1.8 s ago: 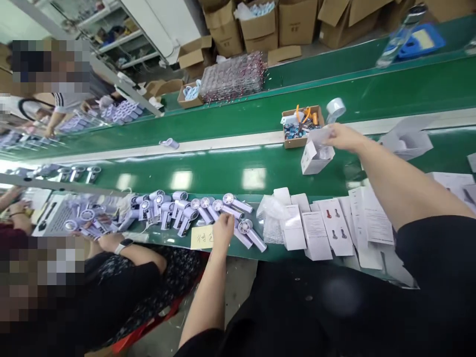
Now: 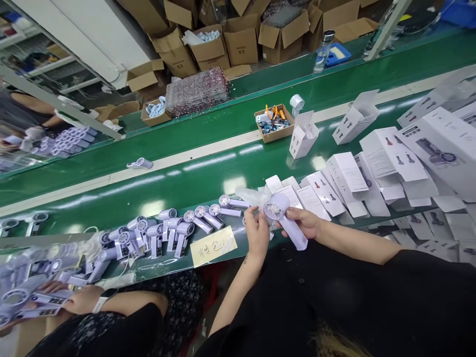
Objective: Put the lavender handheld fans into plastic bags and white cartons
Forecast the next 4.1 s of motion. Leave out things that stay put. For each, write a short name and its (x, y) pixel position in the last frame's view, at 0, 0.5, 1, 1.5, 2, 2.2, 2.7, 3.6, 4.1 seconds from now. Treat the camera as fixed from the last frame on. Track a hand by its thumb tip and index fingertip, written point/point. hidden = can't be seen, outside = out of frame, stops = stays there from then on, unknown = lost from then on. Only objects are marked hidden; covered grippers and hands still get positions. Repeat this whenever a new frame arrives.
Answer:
lavender handheld fan: (286, 220) (297, 229) (292, 250) (303, 251) (295, 235) (284, 227) (259, 210) hidden hidden
translucent plastic bag: (254, 199) (267, 217) (268, 218) (277, 210) (288, 234) (285, 221) (253, 215) hidden hidden
white carton: (290, 196) (290, 196) (290, 196) (290, 196) (290, 196) (290, 196) (289, 205) (278, 156) (277, 153)
left hand: (263, 214)/(259, 208) (265, 231)/(265, 231) (265, 225)/(266, 224) (270, 236)/(274, 234) (279, 223)/(279, 229) (278, 228)/(272, 218) (256, 216)/(246, 214) (284, 135)/(278, 132) unknown
right hand: (287, 214)/(276, 213) (300, 223)/(287, 221) (290, 249)/(282, 236) (296, 240)/(294, 227) (306, 228)/(314, 231) (305, 221)/(309, 225) (286, 185)/(283, 182) (284, 155)/(280, 141) (289, 153)/(285, 138)

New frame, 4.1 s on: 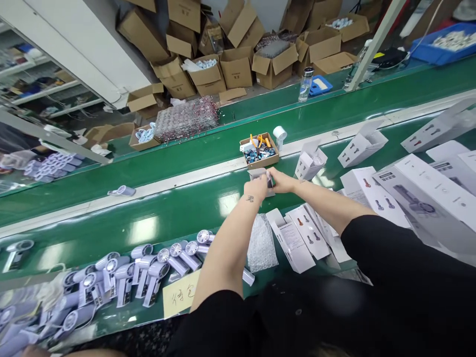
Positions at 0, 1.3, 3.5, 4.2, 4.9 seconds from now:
white carton: (262, 182) (305, 170) stops
lavender handheld fan: (247, 276) (291, 275) (248, 251) (278, 260) (266, 222)
translucent plastic bag: (260, 243) (258, 238) (243, 252) (273, 251) (265, 220)
white carton: (292, 243) (292, 243) (289, 240) (279, 242) (271, 210)
right hand: (270, 188)/(266, 173) (286, 270)/(282, 258) (276, 223)/(272, 220) (276, 272)/(275, 248) (279, 234)/(274, 218)

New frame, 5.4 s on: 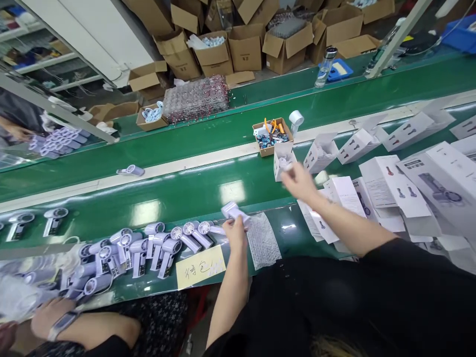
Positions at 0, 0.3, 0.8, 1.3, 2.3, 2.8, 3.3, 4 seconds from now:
white carton: (284, 162) (295, 159) stops
lavender handheld fan: (235, 213) (281, 205) (297, 250) (280, 259) (296, 258) (290, 248) (273, 251) (277, 234)
translucent plastic bag: (263, 240) (263, 240) (270, 252) (256, 280) (322, 293) (328, 261) (322, 303) (332, 311)
white carton: (320, 221) (320, 221) (320, 221) (320, 221) (320, 221) (320, 221) (319, 223) (287, 233)
left hand: (243, 215)/(237, 218) (254, 213)/(253, 216) (258, 239)/(255, 233) (253, 244)/(254, 246) (288, 252)/(286, 255) (300, 259)/(295, 243) (272, 248)/(267, 235) (273, 250)/(273, 241)
right hand: (279, 181)/(280, 175) (276, 202)/(275, 205) (296, 253)/(290, 243) (278, 270)/(272, 253) (315, 265)/(317, 271) (316, 243)/(318, 245) (339, 252)/(335, 248) (294, 230)/(289, 226)

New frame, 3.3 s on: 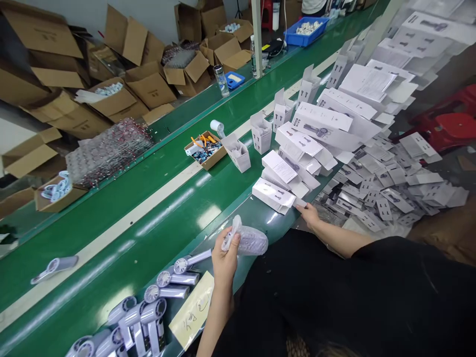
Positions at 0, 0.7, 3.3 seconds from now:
lavender handheld fan: (247, 241) (241, 226) hidden
translucent plastic bag: (244, 239) (239, 227) hidden
white carton: (274, 196) (252, 220) hidden
right hand: (294, 208)/(293, 207) (252, 212)/(248, 212) unknown

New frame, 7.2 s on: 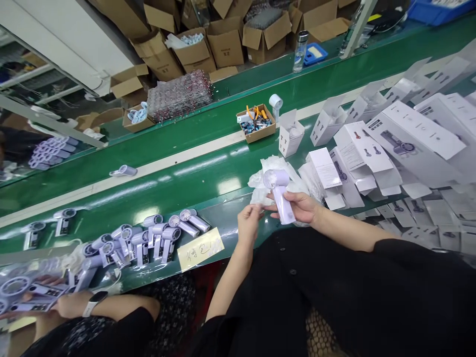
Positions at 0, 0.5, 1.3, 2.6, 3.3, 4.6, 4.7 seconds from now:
bunch of plastic bags: (279, 178) (279, 178) (279, 178) (279, 178) (279, 178) (275, 195) (276, 196)
lavender handheld fan: (280, 194) (281, 222) (292, 219) hidden (249, 127) hidden hidden
translucent plastic bag: (260, 195) (257, 211) (267, 193) hidden (245, 129) hidden hidden
white carton: (310, 181) (310, 181) (310, 181) (326, 170) (266, 140) (278, 135) (278, 135)
left hand: (263, 206)/(262, 206) (271, 215)/(268, 217) (270, 220)/(274, 219) unknown
right hand: (281, 196)/(272, 192) (285, 226)/(273, 217) (288, 218)/(288, 207) (326, 187)/(324, 191) (272, 134)/(264, 128) (271, 201)/(267, 187) (274, 208)/(269, 191)

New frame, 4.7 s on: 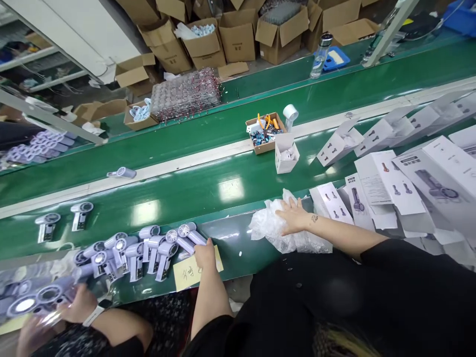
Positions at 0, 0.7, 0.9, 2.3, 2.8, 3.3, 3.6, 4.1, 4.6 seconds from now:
bunch of plastic bags: (285, 226) (294, 217) (301, 219) (312, 224) stops
lavender handheld fan: (193, 234) (343, 189) (383, 226) (310, 250) (323, 253) (316, 252) (317, 246) (321, 251) (305, 236)
translucent plastic bag: hidden hidden (292, 209) (291, 251) (303, 249) (290, 233) (306, 227) (341, 257) (339, 254)
left hand: (211, 237)/(199, 246) (321, 241)/(324, 238) (312, 227)/(311, 230) (303, 248)/(299, 242) (297, 241)/(298, 241) (234, 245)/(239, 246) (309, 252)/(302, 250) (332, 253)/(322, 252) (343, 259)/(336, 236)
right hand: (282, 235)/(276, 212) (346, 194)/(339, 186) (401, 239)/(376, 218) (332, 274)/(308, 249) (337, 269)/(318, 240) (325, 261)/(324, 239) (325, 242)/(324, 237) (367, 265)/(379, 271) (434, 242)/(424, 234)

